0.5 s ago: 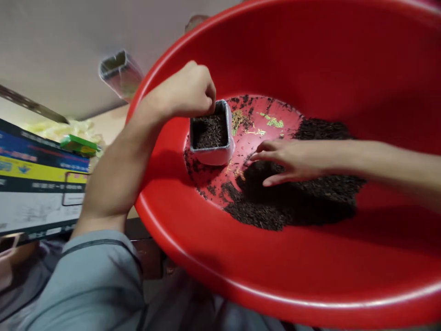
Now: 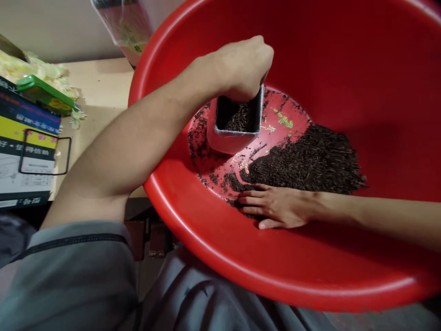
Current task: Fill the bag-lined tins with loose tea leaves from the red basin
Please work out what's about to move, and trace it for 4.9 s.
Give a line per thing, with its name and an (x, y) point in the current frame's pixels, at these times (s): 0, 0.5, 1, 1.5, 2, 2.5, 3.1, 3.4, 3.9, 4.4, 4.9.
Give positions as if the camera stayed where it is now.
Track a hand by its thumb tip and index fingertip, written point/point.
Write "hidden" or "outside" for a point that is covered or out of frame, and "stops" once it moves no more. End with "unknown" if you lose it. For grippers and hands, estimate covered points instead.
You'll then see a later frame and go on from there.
left hand: (245, 86)/(251, 85) (240, 88)/(247, 85) (236, 69)/(244, 78) (221, 27)/(238, 17) (224, 30)/(239, 39) (234, 122)/(232, 127) (237, 95)/(236, 102) (222, 99)/(226, 76) (219, 108)/(220, 89) (219, 101)/(218, 90) (231, 101)/(246, 82)
right hand: (257, 227)/(240, 211) (261, 216)/(265, 212) (251, 204)/(256, 200) (213, 120)/(216, 117) (217, 108)/(215, 110) (272, 172)/(249, 160) (264, 220)/(244, 202) (265, 212)/(251, 199) (269, 209)/(243, 182) (273, 207)/(246, 182) (270, 205)/(246, 181)

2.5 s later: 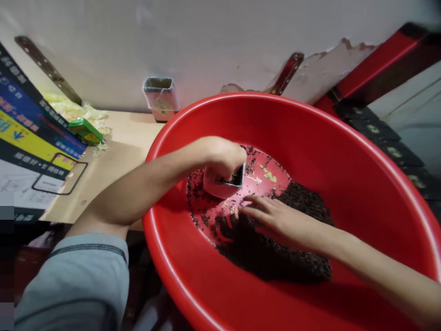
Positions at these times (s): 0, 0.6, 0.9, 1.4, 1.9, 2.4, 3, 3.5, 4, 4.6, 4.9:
left hand: (226, 176)/(223, 179) (229, 157)/(229, 160) (218, 157)/(223, 142) (216, 161)/(218, 148) (217, 157)/(217, 149) (225, 159)/(237, 148) (230, 156)/(234, 154) (238, 150)/(235, 149) (237, 147)/(233, 146) (238, 138)/(238, 141) (230, 122)/(231, 125)
right hand: (256, 221)/(237, 207) (253, 276)/(233, 249) (254, 266)/(240, 248) (258, 263)/(234, 228) (262, 261)/(236, 227) (258, 258)/(236, 226) (251, 260)/(238, 229) (264, 262)/(257, 247) (267, 249)/(267, 245) (242, 231)/(243, 229) (214, 170)/(213, 165)

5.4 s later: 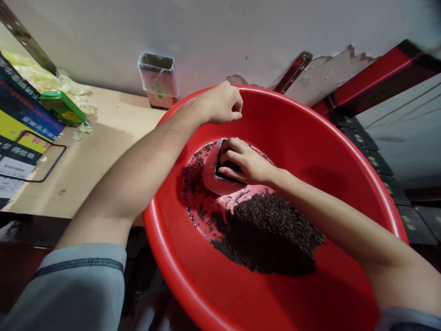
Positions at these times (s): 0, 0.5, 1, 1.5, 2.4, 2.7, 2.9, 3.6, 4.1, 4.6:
left hand: (237, 116)/(238, 120) (242, 127)/(246, 125) (267, 165)/(260, 138) (263, 164)/(254, 133) (266, 169)/(262, 144) (273, 153)/(271, 137) (259, 122)/(270, 115) (247, 98)/(248, 94) (258, 121)/(254, 107) (262, 167)/(253, 140)
right hand: (220, 171)/(220, 166) (251, 199)/(241, 165) (263, 202)/(263, 181) (250, 243)/(239, 218) (250, 233)/(253, 224) (250, 226)/(254, 227) (245, 236)/(249, 236) (217, 156)/(216, 152) (257, 194)/(237, 161) (266, 188)/(256, 167)

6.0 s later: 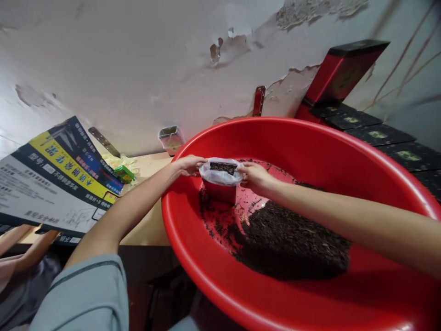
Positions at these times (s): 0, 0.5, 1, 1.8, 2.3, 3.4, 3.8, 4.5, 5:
red bag-lined tea tin: (220, 184) (220, 185) (222, 189) (220, 182) (209, 185) (211, 178) (211, 175) (217, 189) (218, 188)
black tin lid: hidden hidden hidden hidden (165, 206) (165, 206) (165, 206) (165, 206) (160, 192)
left hand: (215, 157)/(207, 165) (187, 157)/(189, 144) (222, 167)/(227, 168) (225, 201)/(223, 165) (200, 183)/(218, 175) (218, 190)/(200, 166) (210, 188)/(200, 155) (186, 169)/(192, 152) (174, 194)/(174, 185)
right hand: (233, 163)/(230, 165) (256, 143)/(255, 121) (216, 173)/(212, 163) (213, 167)/(216, 168) (208, 177)/(184, 170) unknown

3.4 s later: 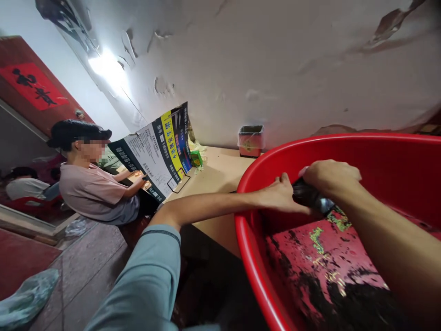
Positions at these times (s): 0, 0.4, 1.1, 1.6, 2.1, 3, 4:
red bag-lined tea tin: (309, 200) (303, 196) (309, 218) (309, 217) (305, 212) (330, 233) (321, 225)
black tin lid: (231, 203) (231, 203) (231, 203) (231, 187) (230, 173) (324, 220) (329, 215)
left hand: (320, 222)/(290, 177) (300, 212)/(295, 165) (276, 176)/(292, 158) (238, 194)/(239, 185) (236, 173)/(230, 165) (316, 244)/(371, 216) (334, 202)/(331, 185)

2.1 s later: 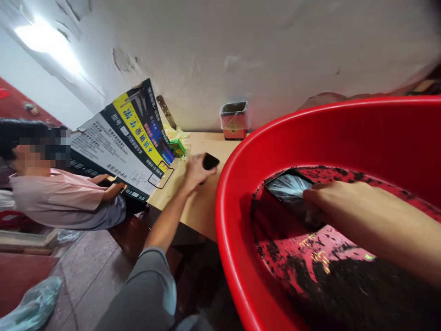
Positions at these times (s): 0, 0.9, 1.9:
red bag-lined tea tin: (289, 199) (318, 218) (307, 210)
black tin lid: (209, 163) (309, 204) (314, 200)
left hand: (216, 162)/(210, 153) (301, 233)/(358, 198) (319, 184)/(316, 163)
right hand: (329, 203)/(322, 217) (342, 209)/(320, 206) (306, 213)/(307, 199)

